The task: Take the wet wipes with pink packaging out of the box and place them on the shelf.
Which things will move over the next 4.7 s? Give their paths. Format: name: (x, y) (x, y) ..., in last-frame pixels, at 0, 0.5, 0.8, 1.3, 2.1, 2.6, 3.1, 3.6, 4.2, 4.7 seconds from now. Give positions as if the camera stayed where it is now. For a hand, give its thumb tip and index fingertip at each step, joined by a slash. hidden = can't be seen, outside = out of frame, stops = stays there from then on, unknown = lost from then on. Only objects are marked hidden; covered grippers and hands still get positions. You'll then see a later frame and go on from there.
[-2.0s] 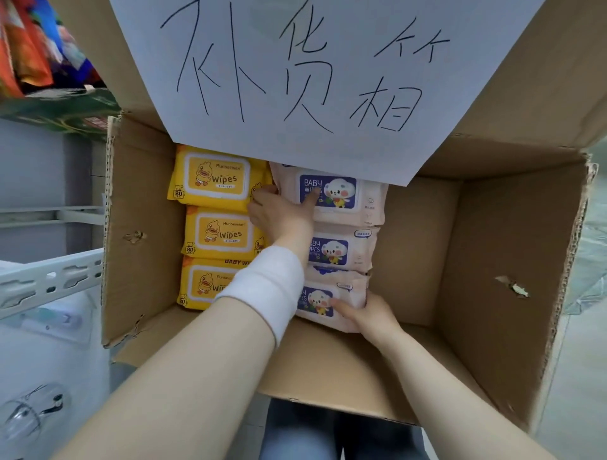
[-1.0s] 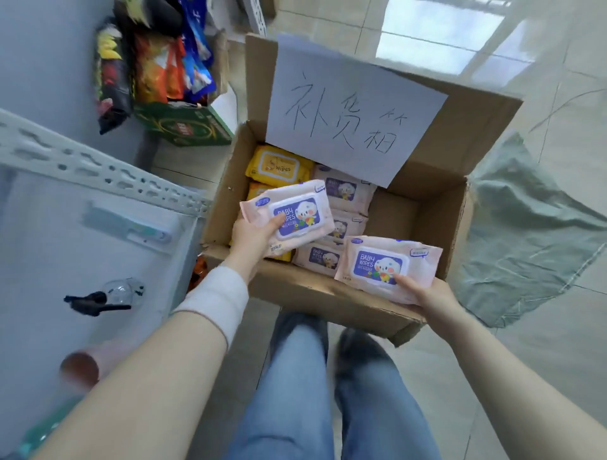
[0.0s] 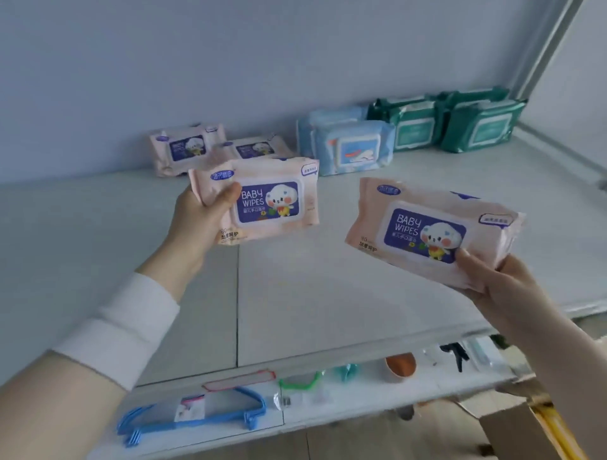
pink baby wipes pack: (258, 200) (178, 183) (192, 171) (189, 171) hidden hidden hidden hidden hidden hidden
pink baby wipes pack: (432, 233) (273, 175) (265, 170) (257, 166) hidden hidden hidden hidden hidden hidden
left hand: (237, 183)/(235, 177) (154, 167)/(159, 164) (167, 156)/(170, 152) (194, 156)/(178, 127) outside outside outside outside outside outside
right hand: (460, 255)/(452, 236) (282, 173)/(286, 164) (275, 159)/(282, 160) (277, 164)/(298, 150) outside outside outside outside outside outside

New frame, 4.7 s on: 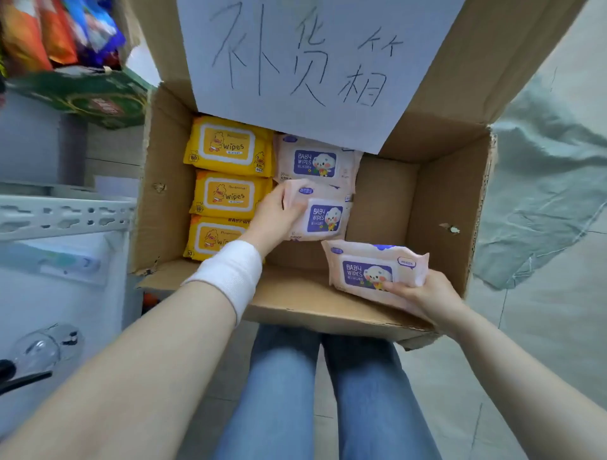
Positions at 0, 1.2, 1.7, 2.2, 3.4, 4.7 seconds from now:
pink baby wipes pack: (317, 163) (317, 163) (317, 163) (317, 163) (317, 163) (343, 180)
pink baby wipes pack: hidden hidden hidden hidden (302, 311) (314, 228)

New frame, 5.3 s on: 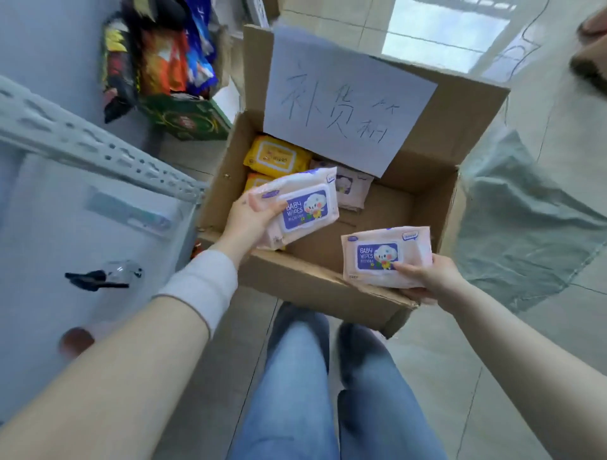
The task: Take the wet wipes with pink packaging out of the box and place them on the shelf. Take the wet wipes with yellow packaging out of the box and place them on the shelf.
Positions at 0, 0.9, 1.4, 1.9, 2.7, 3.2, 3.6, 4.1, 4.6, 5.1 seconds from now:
pink baby wipes pack: (385, 256) hidden outside outside hidden hidden hidden hidden hidden hidden
yellow baby wipes pack: (277, 156) (277, 156) (277, 156) (277, 156) (277, 156) (277, 156) (277, 156) (286, 167) (255, 174) outside
yellow baby wipes pack: (256, 181) (256, 181) (256, 181) (256, 181) (256, 181) (256, 181) (256, 181) (273, 193) (297, 207) (183, 376)

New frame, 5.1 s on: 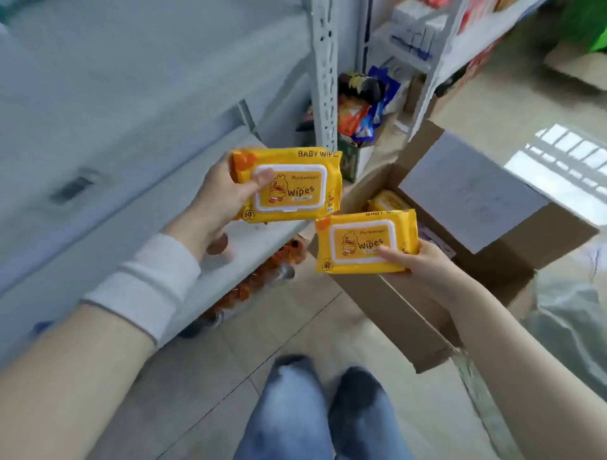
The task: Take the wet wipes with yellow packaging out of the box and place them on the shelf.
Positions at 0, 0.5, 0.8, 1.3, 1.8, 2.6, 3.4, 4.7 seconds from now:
yellow baby wipes pack: (287, 184) outside outside outside outside hidden hidden hidden
yellow baby wipes pack: (367, 242) outside outside outside outside outside stops
yellow baby wipes pack: hidden hidden hidden hidden hidden hidden (318, 229) (375, 237)
left hand: (273, 167)/(266, 153) outside outside outside outside outside (322, 171)/(323, 156) (356, 240)/(359, 226)
right hand: (379, 249)/(378, 242) outside outside outside outside outside (418, 201)/(445, 182) (377, 234)/(381, 242)

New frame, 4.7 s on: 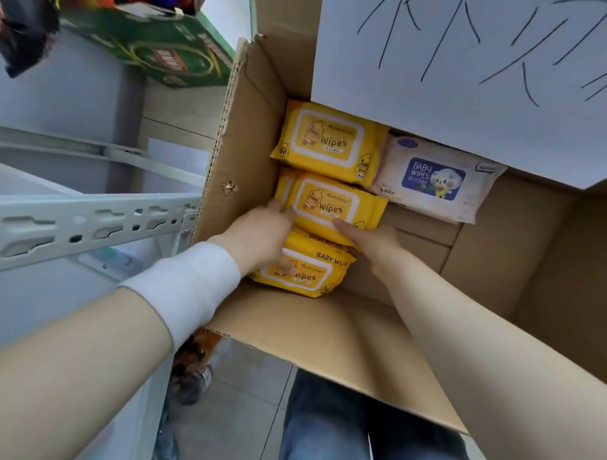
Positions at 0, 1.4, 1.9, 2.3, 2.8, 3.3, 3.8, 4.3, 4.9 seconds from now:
yellow baby wipes pack: (303, 267) hidden hidden hidden outside hidden hidden hidden hidden

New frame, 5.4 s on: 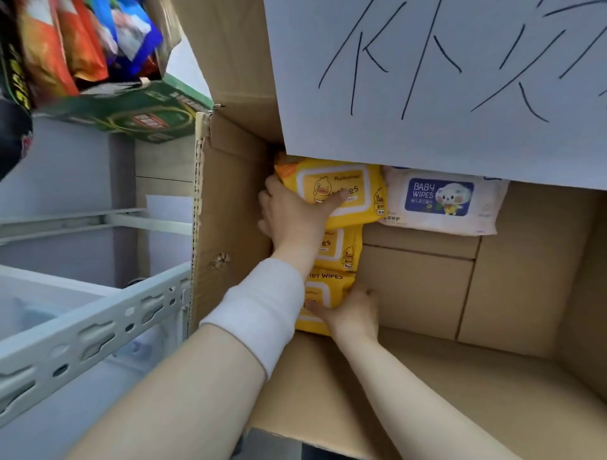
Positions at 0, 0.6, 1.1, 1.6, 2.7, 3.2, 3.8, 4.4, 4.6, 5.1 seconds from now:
yellow baby wipes pack: (332, 192) (232, 407) hidden hidden outside hidden hidden hidden hidden hidden
yellow baby wipes pack: (315, 302) outside hidden hidden hidden hidden hidden hidden hidden hidden
left hand: (346, 187)/(282, 176) (166, 455)/(147, 356) unknown
right hand: (304, 301)/(347, 288) outside unknown

